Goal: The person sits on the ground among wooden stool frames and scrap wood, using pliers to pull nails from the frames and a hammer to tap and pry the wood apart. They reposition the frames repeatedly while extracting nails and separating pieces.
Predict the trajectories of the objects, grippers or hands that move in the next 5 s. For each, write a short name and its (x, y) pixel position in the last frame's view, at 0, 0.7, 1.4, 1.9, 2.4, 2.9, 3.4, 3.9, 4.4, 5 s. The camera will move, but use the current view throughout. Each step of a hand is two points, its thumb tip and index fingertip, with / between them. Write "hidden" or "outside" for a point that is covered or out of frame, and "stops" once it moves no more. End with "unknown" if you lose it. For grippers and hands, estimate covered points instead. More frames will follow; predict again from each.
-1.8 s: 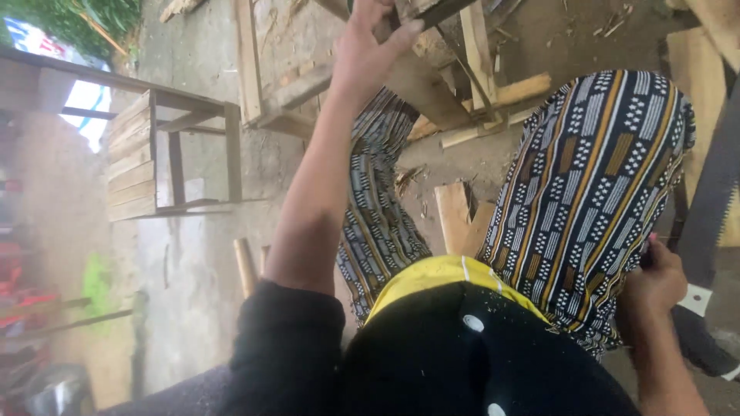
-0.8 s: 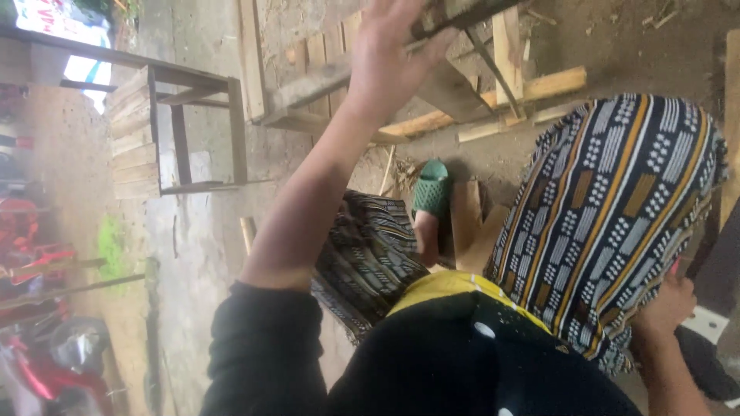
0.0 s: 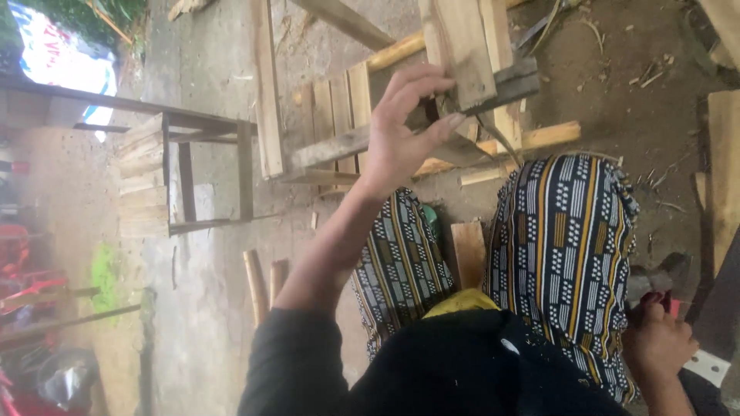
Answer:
left hand: (461, 122)/(453, 86) (462, 100)/(457, 100) (442, 107)/(443, 98) (448, 123)/(444, 92) (450, 115)/(442, 67) (447, 109)/(446, 72) (451, 101)/(449, 67) (449, 104)/(448, 66) (450, 103)/(448, 65) (450, 109)/(426, 77)
right hand: (637, 324)/(651, 321) (623, 318)/(643, 321) (626, 308)/(648, 313) (730, 235)/outside (483, 97)/(458, 64) (483, 93)/(472, 61) (482, 94)/(468, 38) (479, 99)/(467, 37) (474, 87)/(465, 37) (472, 96)/(448, 71)

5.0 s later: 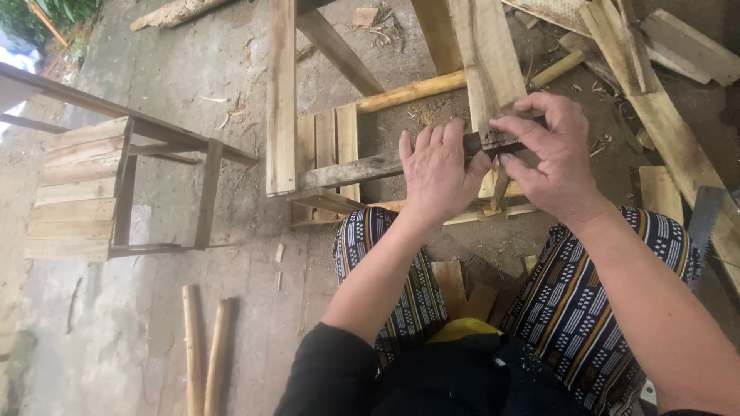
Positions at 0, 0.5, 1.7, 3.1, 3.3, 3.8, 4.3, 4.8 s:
metal hammer with wooden handle: (627, 350) (627, 350) (627, 350) (627, 350) (627, 350) (627, 350) (593, 337) (612, 329)
left hand: (480, 161)/(459, 130) (481, 154)/(457, 151) (476, 155)/(475, 142) (491, 144)/(486, 116) (494, 138)/(485, 110) (491, 158)/(494, 125) (496, 157)/(503, 123) (488, 149)/(495, 115)
right hand: (505, 154)/(494, 131) (500, 162)/(493, 130) (496, 137)/(495, 137) (539, 133)/(517, 129) (543, 144)/(517, 132) (657, 318)/(659, 295) (563, 375)/(583, 365) (610, 340)/(620, 346)

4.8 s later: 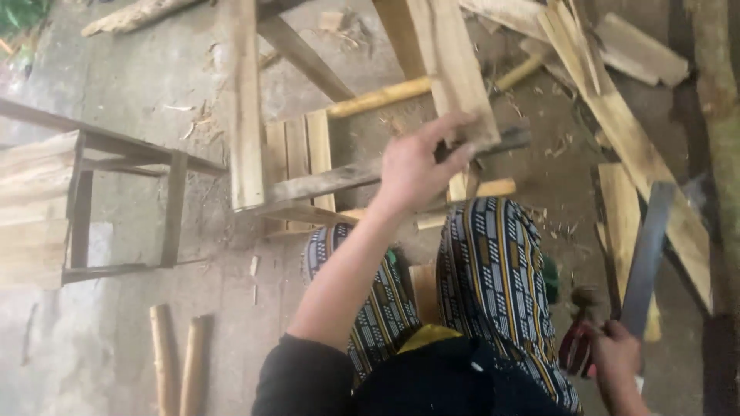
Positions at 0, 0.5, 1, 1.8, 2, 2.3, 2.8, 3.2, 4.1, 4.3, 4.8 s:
metal hammer with wooden handle: (592, 318) (632, 112) (533, 101) (531, 122) (546, 95) (530, 117) (535, 89) (508, 101) (512, 63) (491, 117) (518, 57)
left hand: (468, 148)/(473, 114) (487, 150)/(481, 123) (485, 155)/(478, 120) (483, 151)/(478, 128) (482, 149)/(474, 117) (481, 150)/(477, 116) (466, 156)/(460, 106) (469, 162)/(467, 114) (471, 162)/(461, 113) (462, 161)/(460, 113) (470, 162)/(460, 110)
right hand: (589, 328)/(597, 332) (644, 141)/(624, 117) (572, 123)/(562, 98) (560, 137)/(559, 115) (573, 121)/(566, 110) (560, 136)/(557, 117) (560, 121)/(540, 96) (528, 129)/(517, 103) (528, 88)/(517, 82) (506, 128)/(509, 141) (539, 75)/(530, 85)

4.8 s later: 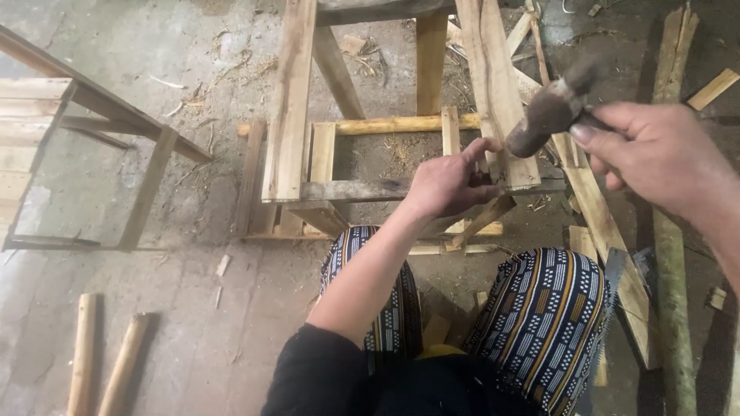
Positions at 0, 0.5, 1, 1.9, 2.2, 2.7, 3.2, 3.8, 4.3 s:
metal hammer with wooden handle: (575, 118) (643, 229) (570, 275) (499, 320) (505, 330) (498, 321) hidden hidden hidden
red and black pliers: hidden hidden hidden (547, 369) (547, 369) (540, 361) (555, 356) (653, 213) (596, 183)
left hand: (501, 195)/(497, 148) (497, 186)/(504, 147) (496, 184)/(503, 159) (497, 197)/(516, 169) (505, 199)/(514, 169) (492, 187)/(513, 161) (499, 172)/(506, 146) (497, 182)/(504, 146) (496, 178)/(503, 147)
right hand: (589, 136)/(576, 142) (635, 250)/(647, 241) (557, 296)/(562, 294) (494, 334)/(507, 332) (499, 337)/(503, 339) (513, 372)/(529, 379) (562, 366)/(556, 363) (679, 270)/(642, 200) (648, 239)/(609, 205)

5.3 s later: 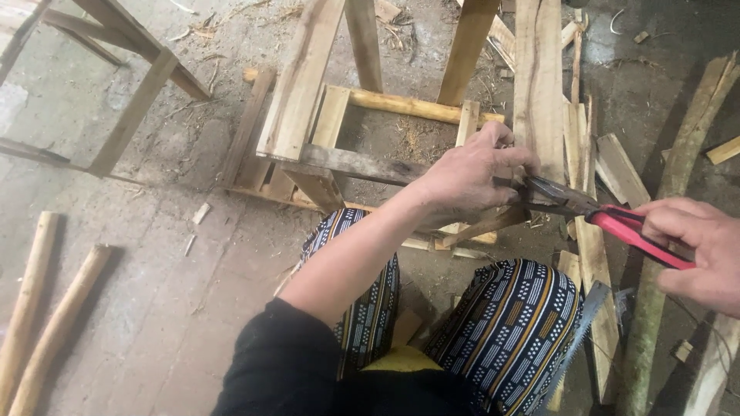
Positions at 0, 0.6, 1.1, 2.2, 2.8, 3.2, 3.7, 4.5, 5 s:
red and black pliers: (601, 215) (598, 215) (593, 213) (595, 235) (591, 232) (590, 230) (570, 239) (591, 238) (590, 224)
left hand: (516, 200)/(533, 181) (507, 193)/(533, 160) (503, 195)/(526, 166) (508, 195)/(539, 166) (505, 192)/(549, 161) (510, 196)/(549, 170) (514, 196)/(543, 173) (508, 193)/(553, 162) (513, 197)/(550, 166)
right hand: (669, 283)/(659, 259) (645, 276)/(615, 205) (636, 252)/(616, 190) (627, 279)/(604, 249) (602, 280)/(591, 260) (622, 278)/(598, 255) (606, 295)/(573, 247) (611, 290)/(594, 273) (621, 295)/(608, 247)

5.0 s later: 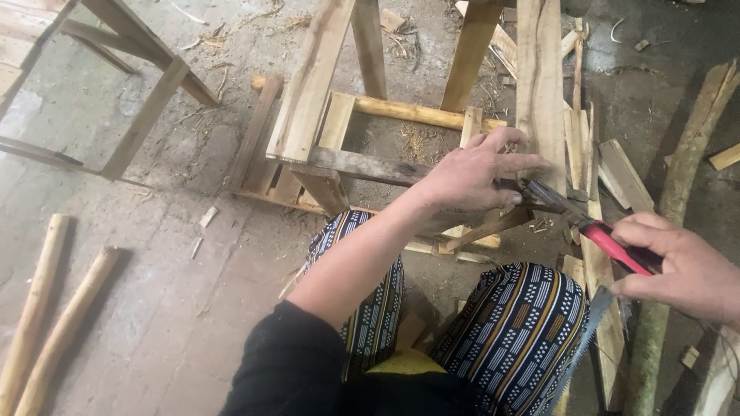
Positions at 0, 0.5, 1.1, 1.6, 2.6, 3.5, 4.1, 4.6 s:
red and black pliers: (587, 226) (586, 228) (581, 232) (581, 230) (581, 250) (558, 253) (555, 251) (550, 247)
left hand: (513, 199)/(549, 169) (516, 201)/(541, 182) (511, 202)/(537, 183) (511, 202)/(534, 185) (508, 206)/(527, 192) (506, 203)/(538, 187) (501, 204)/(530, 188) (499, 202)/(530, 189)
right hand: (618, 296)/(605, 250) (619, 290)/(614, 207) (604, 267)/(608, 217) (589, 229)/(616, 209) (592, 288)/(579, 256) (571, 296)/(550, 245) (564, 305)/(543, 266) (556, 297)/(543, 263)

